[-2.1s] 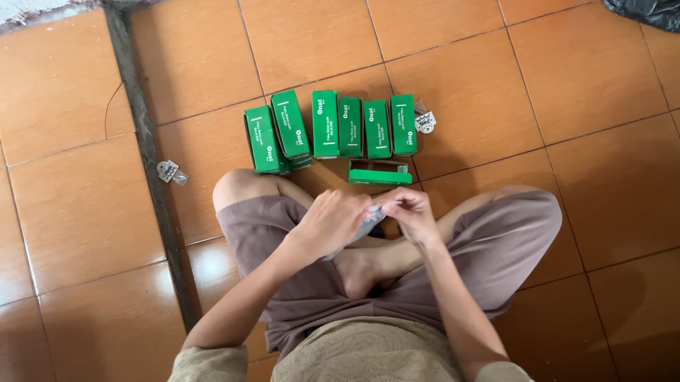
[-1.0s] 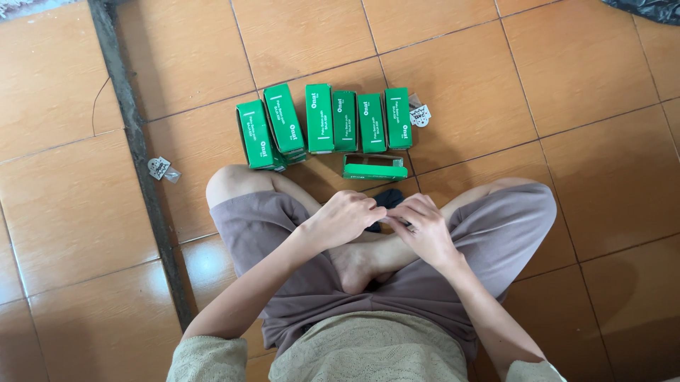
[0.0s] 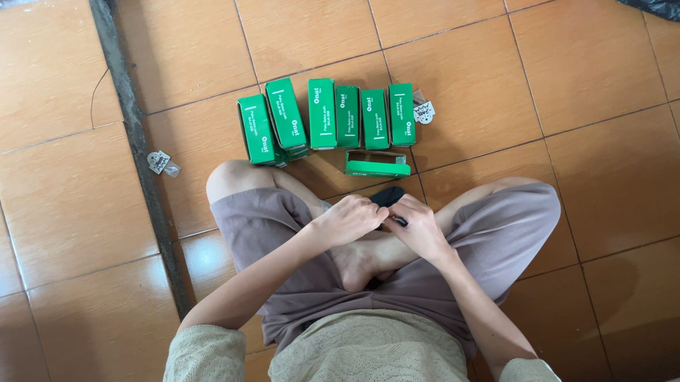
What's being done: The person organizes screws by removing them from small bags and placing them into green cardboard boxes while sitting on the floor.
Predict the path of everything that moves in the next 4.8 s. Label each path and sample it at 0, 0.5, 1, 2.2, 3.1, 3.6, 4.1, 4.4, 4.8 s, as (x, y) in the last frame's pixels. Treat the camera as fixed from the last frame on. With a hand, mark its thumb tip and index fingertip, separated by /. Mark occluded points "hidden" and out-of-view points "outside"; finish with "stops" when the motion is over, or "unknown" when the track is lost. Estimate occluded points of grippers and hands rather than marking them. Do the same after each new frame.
clear plastic bag of screws: (387, 218) (381, 220) (388, 218) hidden (389, 225) (379, 222) stops
left hand: (376, 214)/(375, 217) (377, 211)/(371, 214) (375, 211)/(371, 216) (377, 212)/(372, 218) (374, 216)/(371, 221) (369, 214)/(362, 219) stops
right hand: (384, 218)/(389, 218) (384, 219)/(388, 218) (384, 216)/(385, 214) (384, 215)/(384, 218) (381, 223)/(384, 223) (390, 224)/(388, 224) (379, 223)/(378, 223) (376, 224)/(381, 227) (373, 226)/(381, 231)

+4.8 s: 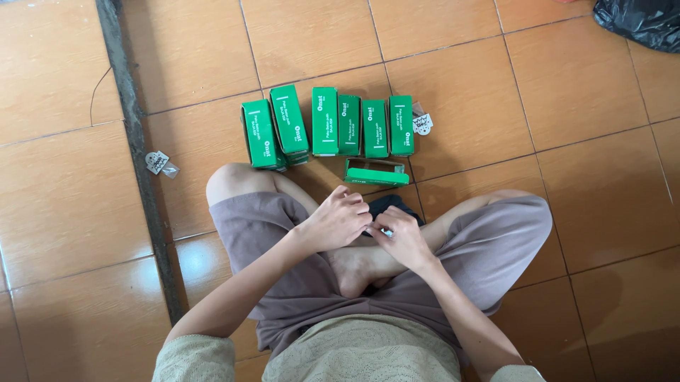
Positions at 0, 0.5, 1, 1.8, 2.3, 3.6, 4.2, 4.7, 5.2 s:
clear plastic bag of screws: (374, 229) (375, 230) (371, 238) (347, 211) (351, 216) (351, 222) (346, 213) (381, 244) (380, 241)
left hand: (366, 223)/(361, 224) (369, 226)/(362, 229) (371, 226)/(365, 227) (381, 238)/(376, 236) (385, 235)/(387, 240) (394, 241)/(392, 243) (381, 235)/(379, 238) (372, 227)/(373, 232) (376, 226)/(375, 230)
right hand: (371, 230)/(379, 235) (370, 235)/(377, 236) (376, 234)/(379, 237) (387, 246)/(390, 248) (393, 244)/(397, 251) (399, 250)/(402, 253) (400, 252)/(403, 252) (391, 251)/(398, 254) (386, 243)/(393, 248)

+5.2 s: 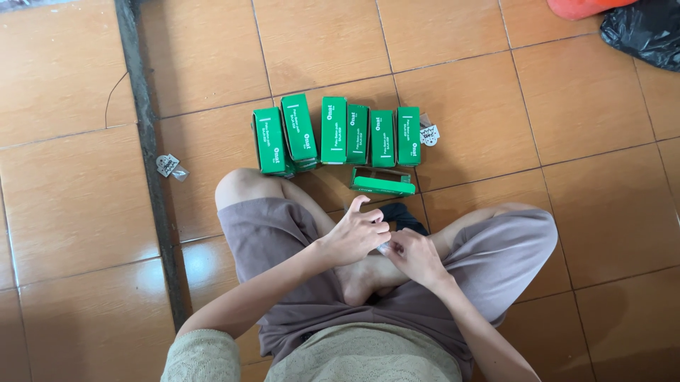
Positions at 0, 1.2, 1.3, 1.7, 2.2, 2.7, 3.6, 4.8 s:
clear plastic bag of screws: (384, 247) (375, 245) (375, 246) (379, 245) (386, 244) (436, 199) (435, 176) (399, 190)
green cardboard box: (384, 181) (384, 181) (384, 181) (384, 181) (384, 181) (384, 181) (384, 181) (375, 154)
left hand: (380, 232)/(379, 236) (383, 233)/(372, 236) (383, 232)/(373, 235) (386, 235)/(377, 233) (385, 233)/(397, 231) (413, 218)/(412, 187) (418, 199)/(415, 195) (369, 185)/(347, 147)
right hand: (389, 249)/(396, 255) (377, 244)/(385, 244) (379, 244)/(388, 244) (393, 248)/(399, 254) (381, 252)/(392, 234) (440, 184)/(445, 172) (450, 164)/(456, 162) (405, 173)/(402, 165)

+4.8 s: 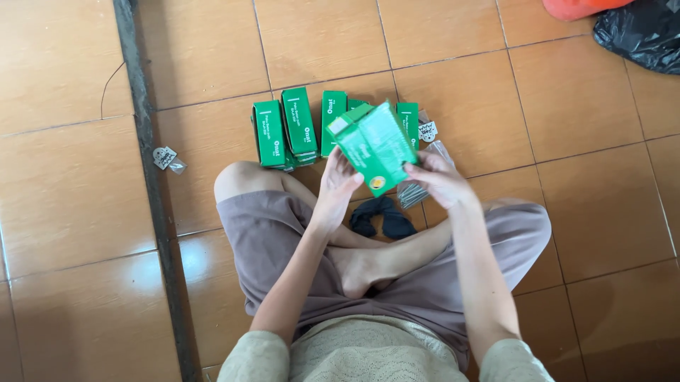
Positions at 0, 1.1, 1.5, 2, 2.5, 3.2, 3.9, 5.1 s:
green cardboard box: (375, 147) (366, 163) (370, 158) (371, 176) (373, 189) (367, 184) (368, 173) (371, 174)
dark cloth: (381, 215) (438, 176) (343, 175) (336, 153) (335, 143) (327, 160) (342, 188) (333, 205)
left hand: (368, 179)/(346, 140) (346, 154)/(352, 151) (355, 162)/(356, 159) (357, 160)/(365, 162) (363, 166)/(373, 167) (351, 159)/(360, 159) stops
right hand: (404, 168)/(401, 159) (466, 175)/(456, 141) (372, 189)/(368, 186) (373, 173)/(361, 158) (377, 156)/(371, 140) (379, 172)/(367, 158) (380, 198)/(370, 183) (373, 223)/(356, 208)

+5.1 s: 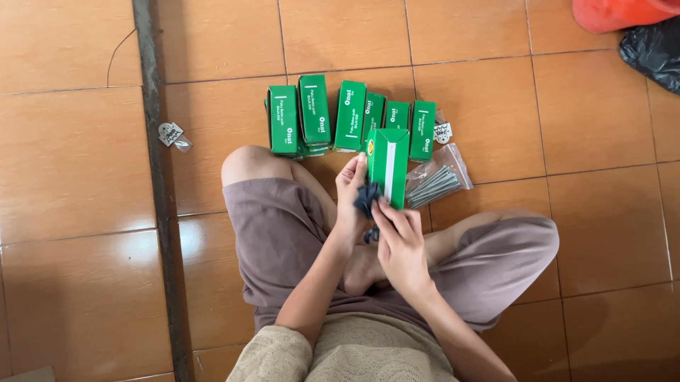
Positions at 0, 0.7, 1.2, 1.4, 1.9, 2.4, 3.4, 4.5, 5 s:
dark cloth: (368, 202) (364, 198) (361, 206) (379, 173) (369, 203) (364, 198) (398, 217) (402, 185) (373, 214)
right hand: (385, 221)/(369, 204) (379, 214)/(367, 201) (380, 223)/(363, 208) (397, 179)/(384, 164) (384, 214)/(376, 202) (376, 210)/(367, 200) (406, 150)/(402, 132) (411, 159)/(405, 142) (387, 219)/(376, 207)

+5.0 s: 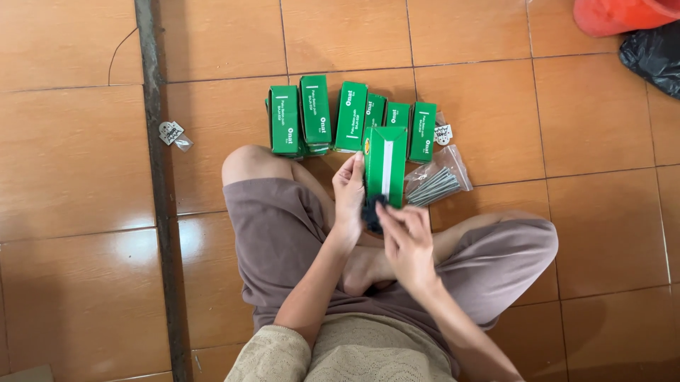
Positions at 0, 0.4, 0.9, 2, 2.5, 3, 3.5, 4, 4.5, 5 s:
green cardboard box: (386, 170) (382, 180) (387, 180) (392, 174) (384, 171) (396, 174) (392, 181) (392, 184) (393, 178) (392, 174)
dark cloth: (373, 213) (385, 234) (396, 216) (375, 190) (370, 207) (383, 184) (402, 222) (401, 198) (375, 206) (384, 197)
left hand: (360, 156)/(368, 154) (365, 160)/(374, 157) (373, 162)/(383, 161) (367, 162)/(377, 161) (359, 157)/(369, 156) (373, 162)/(383, 161) (375, 162)/(384, 160) (376, 163)/(386, 161) (370, 161)/(379, 161) (369, 158)/(378, 156)
right hand: (386, 219)/(376, 207) (387, 165)/(378, 151) (404, 142)/(399, 128) (386, 196)/(377, 186) (382, 216)/(373, 206) (393, 190)/(385, 180) (420, 155)/(412, 143) (409, 161)/(404, 150) (385, 207)/(376, 200) (395, 203)/(386, 196)

